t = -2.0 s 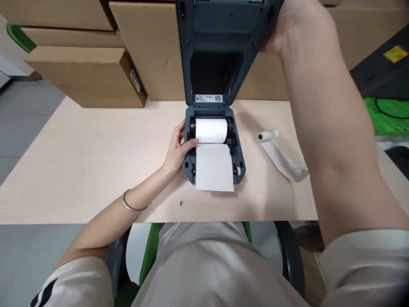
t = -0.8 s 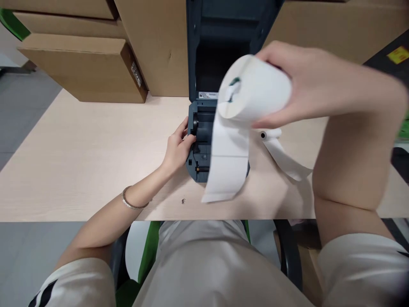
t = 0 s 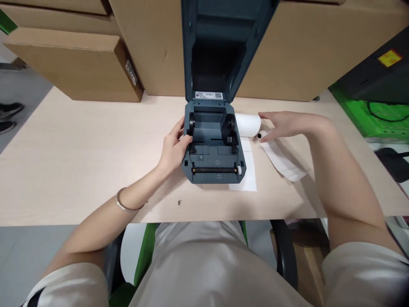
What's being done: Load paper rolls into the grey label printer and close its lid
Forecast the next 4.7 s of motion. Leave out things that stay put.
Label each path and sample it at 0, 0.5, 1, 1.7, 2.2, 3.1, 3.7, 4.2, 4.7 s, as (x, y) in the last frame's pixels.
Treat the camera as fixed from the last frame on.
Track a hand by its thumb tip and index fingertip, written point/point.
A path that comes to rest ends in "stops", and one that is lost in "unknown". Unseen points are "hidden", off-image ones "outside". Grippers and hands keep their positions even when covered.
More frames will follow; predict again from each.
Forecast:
grey label printer lid: (219, 39) (219, 39) (219, 39) (219, 39) (219, 39) (219, 39) (219, 39) (217, 100) (216, 137)
small white paper roll: (266, 135) (297, 129) (207, 125) (208, 132) stops
left hand: (190, 138)/(193, 115) (190, 138)/(192, 114) (191, 139)/(192, 114) (191, 139)/(192, 114) (195, 138)/(189, 115) (198, 136)/(190, 115) (198, 135)/(190, 115) (173, 116)/(189, 114) (197, 126)/(177, 100)
right hand: (253, 140)/(249, 124) (284, 134)/(284, 128) (203, 127)/(206, 126) (221, 156)/(208, 154) (219, 168)/(209, 166) (220, 183)/(209, 177) (258, 146)/(240, 135) unknown

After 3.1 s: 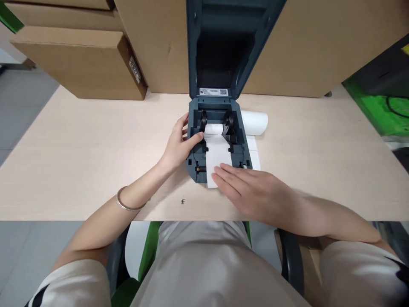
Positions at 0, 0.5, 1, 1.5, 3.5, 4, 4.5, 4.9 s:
grey label printer lid: (225, 38) (225, 38) (223, 99) (222, 135) hidden (227, 27) stops
small white paper roll: (214, 129) (214, 129) (214, 129) (214, 129) (214, 129) (214, 129) (243, 114) (271, 134)
left hand: (202, 134)/(194, 112) (202, 133)/(194, 113) (178, 114)/(193, 111) (201, 124)/(181, 97) (205, 133)/(188, 111) (198, 137)/(200, 119) (194, 135)/(200, 118) (197, 137)/(199, 115)
right hand: (226, 184)/(214, 176) (268, 145)/(248, 133) unknown

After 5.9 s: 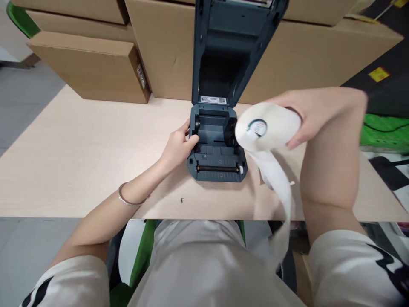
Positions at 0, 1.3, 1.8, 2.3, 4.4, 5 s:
grey label printer lid: (229, 43) (229, 43) (229, 43) hidden (222, 133) (220, 136)
large white label roll: (268, 126) (214, 130) stops
left hand: (195, 139)/(202, 123) (195, 138)/(200, 121) (191, 121)/(197, 116) (213, 154)/(199, 111) (194, 121)/(189, 104) (203, 143)/(202, 116)
right hand: (274, 149)/(245, 127) (206, 198)/(196, 158) (279, 55)/(259, 64) unknown

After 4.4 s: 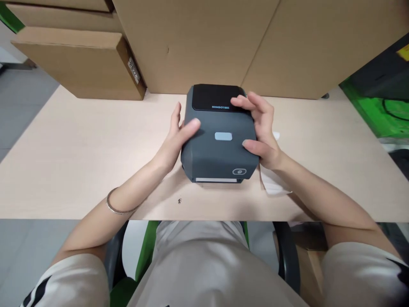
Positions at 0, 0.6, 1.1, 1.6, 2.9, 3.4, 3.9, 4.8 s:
grey label printer lid: (220, 130) (217, 134) (216, 133) (215, 135) (222, 122) (223, 76) (225, 23) (225, 23)
large white label roll: (212, 127) (212, 127) (212, 127) (212, 127) (212, 127) (212, 127) (212, 127) (295, 102)
left hand: (189, 118)/(185, 99) (199, 142)/(198, 112) (183, 138)/(185, 108) (179, 141)/(184, 110) (202, 100)/(201, 80) (198, 122)/(181, 103) (196, 136)/(196, 118) (192, 139)/(197, 124)
right hand: (236, 144)/(238, 89) (238, 155)/(221, 137) (245, 167)/(225, 137) (235, 173)/(217, 149) (246, 150)/(222, 121) unknown

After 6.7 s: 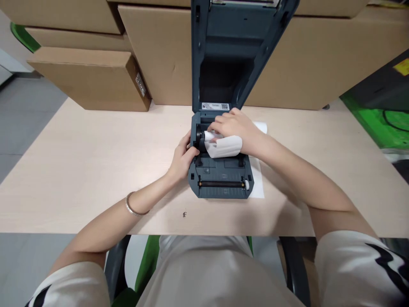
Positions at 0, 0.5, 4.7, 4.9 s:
grey label printer lid: (231, 48) (231, 48) hidden (228, 59)
left hand: (198, 151)/(202, 135) (199, 151)/(201, 136) (210, 148)/(197, 135) (207, 148)/(199, 135)
right hand: (211, 130)/(210, 135) (212, 194)/(203, 166) unknown

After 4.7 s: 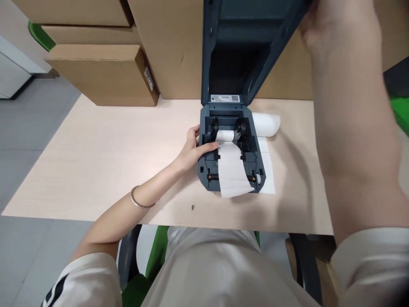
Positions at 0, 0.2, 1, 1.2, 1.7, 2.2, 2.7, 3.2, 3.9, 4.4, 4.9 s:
grey label printer lid: hidden (241, 44) (241, 44) (241, 44) (241, 44) (241, 44) (241, 44) (241, 44) (241, 44) (237, 101) (234, 141)
large white label roll: (266, 125) (266, 125) (266, 125) (266, 125) (261, 122) (245, 121) (228, 120) (228, 134) (228, 132) (228, 132) hidden
small white paper roll: (225, 136) (225, 136) (291, 136) (281, 139) (288, 140) stops
left hand: (219, 142)/(205, 129) (216, 142)/(208, 128) (207, 143)/(214, 129) (205, 143)/(213, 129) (205, 142)/(212, 127) (204, 143)/(212, 127) (204, 143)/(212, 127) (204, 143)/(210, 127) (205, 126)/(217, 124) (192, 123)/(205, 125) (204, 130)/(201, 109)

